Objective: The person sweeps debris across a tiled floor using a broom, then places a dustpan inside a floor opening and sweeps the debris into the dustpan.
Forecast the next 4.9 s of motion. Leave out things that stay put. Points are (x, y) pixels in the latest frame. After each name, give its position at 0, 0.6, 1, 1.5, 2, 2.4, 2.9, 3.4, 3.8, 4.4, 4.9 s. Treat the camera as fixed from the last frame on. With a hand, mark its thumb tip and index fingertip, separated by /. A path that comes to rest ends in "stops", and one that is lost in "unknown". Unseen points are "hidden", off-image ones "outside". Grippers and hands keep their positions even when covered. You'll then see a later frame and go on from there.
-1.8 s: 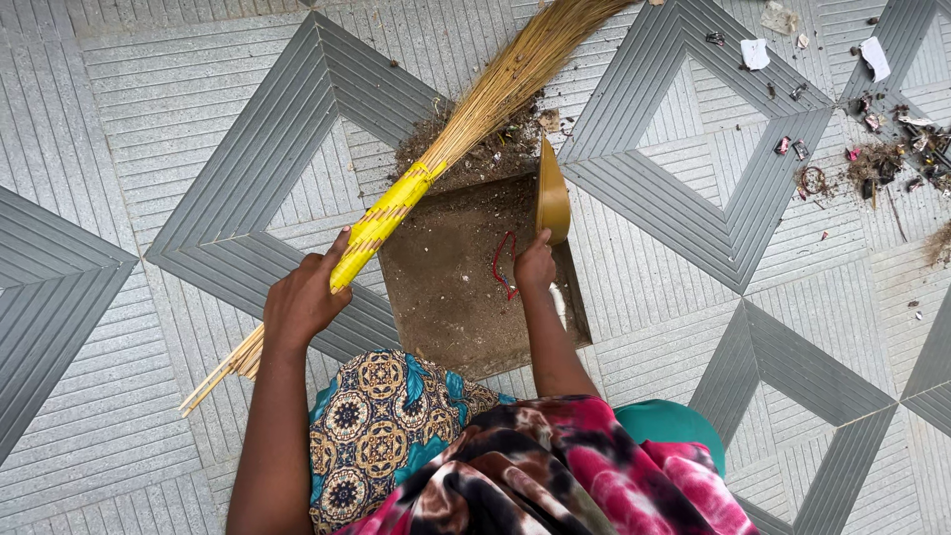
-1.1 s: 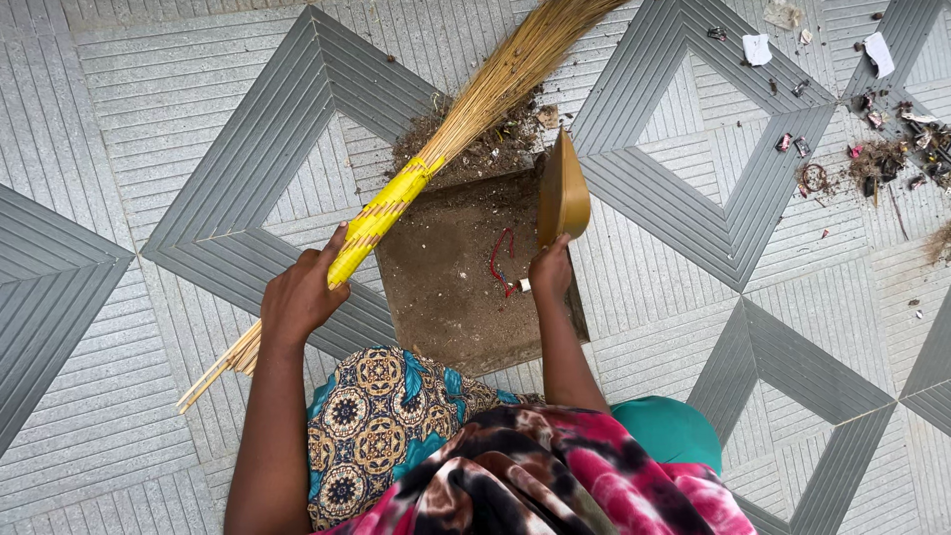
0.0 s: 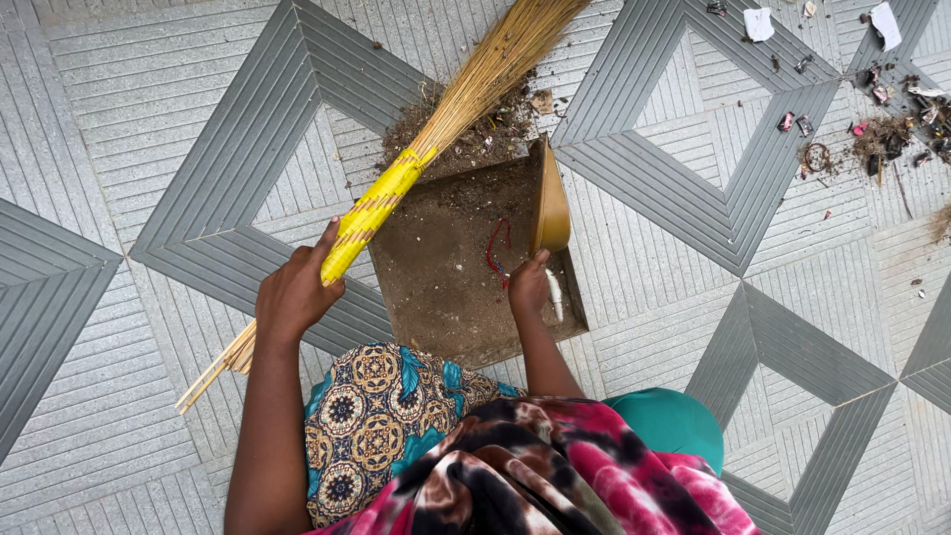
brown plastic dustpan: (550, 205) (523, 233) (472, 254) (465, 237) (464, 234) (462, 233) (459, 231) (496, 196) (558, 196) (469, 229) (476, 230)
right hand: (525, 262)/(542, 254) (513, 273)/(523, 269) (490, 283)/(485, 282) (483, 263)/(483, 268) (480, 263)/(481, 267) (480, 259)/(477, 259) (471, 258)/(470, 255) (515, 239)/(508, 241) (574, 233)/(567, 236) (488, 257)/(481, 260) (499, 264)/(494, 265)

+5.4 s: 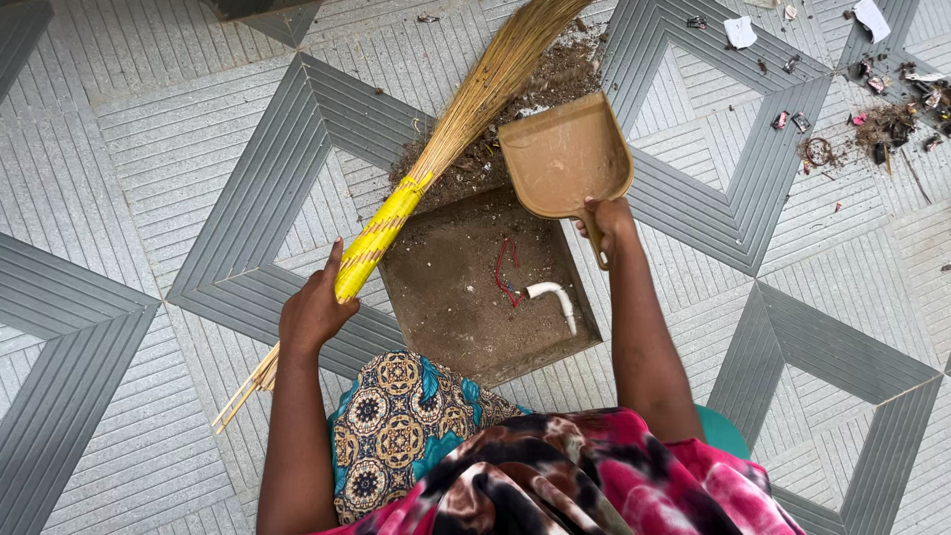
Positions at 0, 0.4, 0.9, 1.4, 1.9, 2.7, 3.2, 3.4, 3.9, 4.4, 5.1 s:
brown plastic dustpan: (566, 156) (645, 199) (647, 186) (639, 205) (542, 277) (516, 291) (501, 363) (499, 352) (497, 324) (478, 319) (488, 325)
left hand: (358, 308)/(336, 240) (350, 309)/(314, 243) (345, 310)/(313, 248) (353, 308)/(322, 249) (356, 317)/(321, 255) (355, 322)/(319, 258) (356, 320)/(319, 255) (355, 319)/(318, 254) (355, 319)/(315, 253) stops
right hand: (592, 200)/(590, 204) (657, 245)/(677, 234) (651, 265)/(672, 240) (650, 272)/(659, 256) (571, 328)/(571, 321) (539, 354)/(544, 346) (537, 395)/(538, 398) (536, 383)/(539, 390) (522, 361)/(526, 368) (507, 342)/(511, 355) (529, 344)/(535, 356)

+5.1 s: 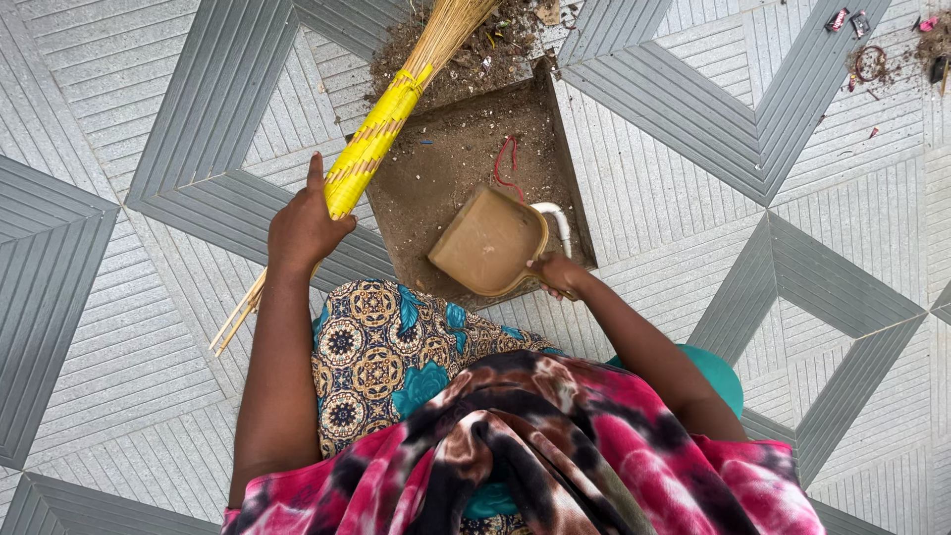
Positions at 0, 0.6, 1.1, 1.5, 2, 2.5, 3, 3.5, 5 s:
straw broom with yellow handle: (406, 88) (406, 88) (410, 89) (410, 88) (412, 93) (414, 95) (408, 101) (412, 108) (414, 108)
brown plastic dustpan: (489, 244) (475, 221) (492, 240) (502, 246) (491, 232) (470, 222) (447, 184) (446, 189) (488, 135)
left hand: (352, 227)/(310, 154) (352, 228)/(309, 155) (356, 229)/(313, 158) (355, 229)/(312, 158) (360, 230)/(317, 160) (360, 231)/(319, 162) (358, 227)/(320, 164) (363, 226)/(328, 168) (368, 226)/(329, 168)
right hand: (529, 263)/(533, 275) (504, 246)/(505, 259) (522, 265)/(526, 276) (533, 262)/(537, 271) (522, 250)/(524, 262) (495, 249)/(498, 262) (461, 219)/(458, 233) (456, 218)/(452, 222) (508, 177)/(503, 182)

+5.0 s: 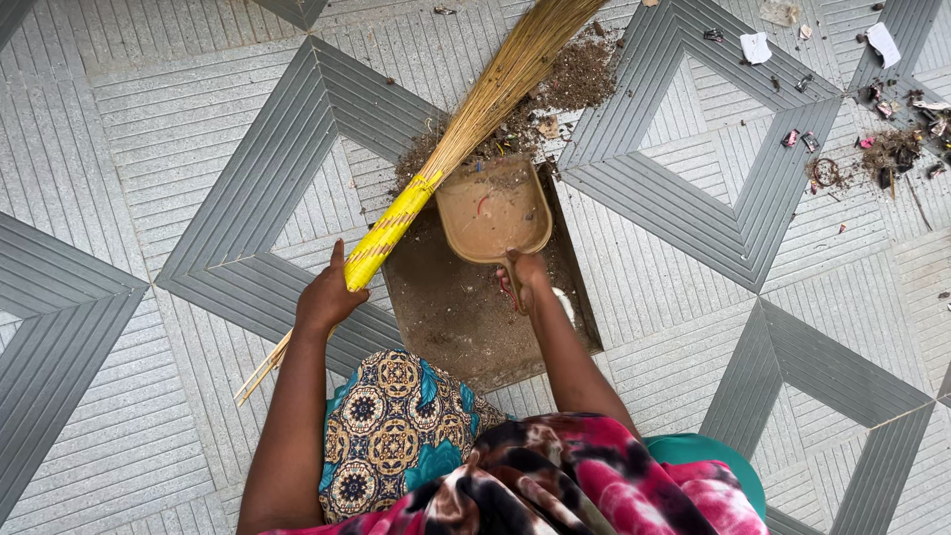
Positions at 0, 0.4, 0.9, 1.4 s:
straw broom with yellow handle: (422, 184) (424, 182) (430, 166) (427, 128)
brown plastic dustpan: (493, 210) (568, 195) (661, 173) (696, 163)
left hand: (369, 299)/(334, 240) (368, 298)/(335, 238) (375, 288)/(340, 225) (369, 257)/(334, 193)
right hand: (512, 251)/(508, 255) (588, 230)/(583, 237) (675, 219)/(667, 223) (708, 229)/(721, 201)

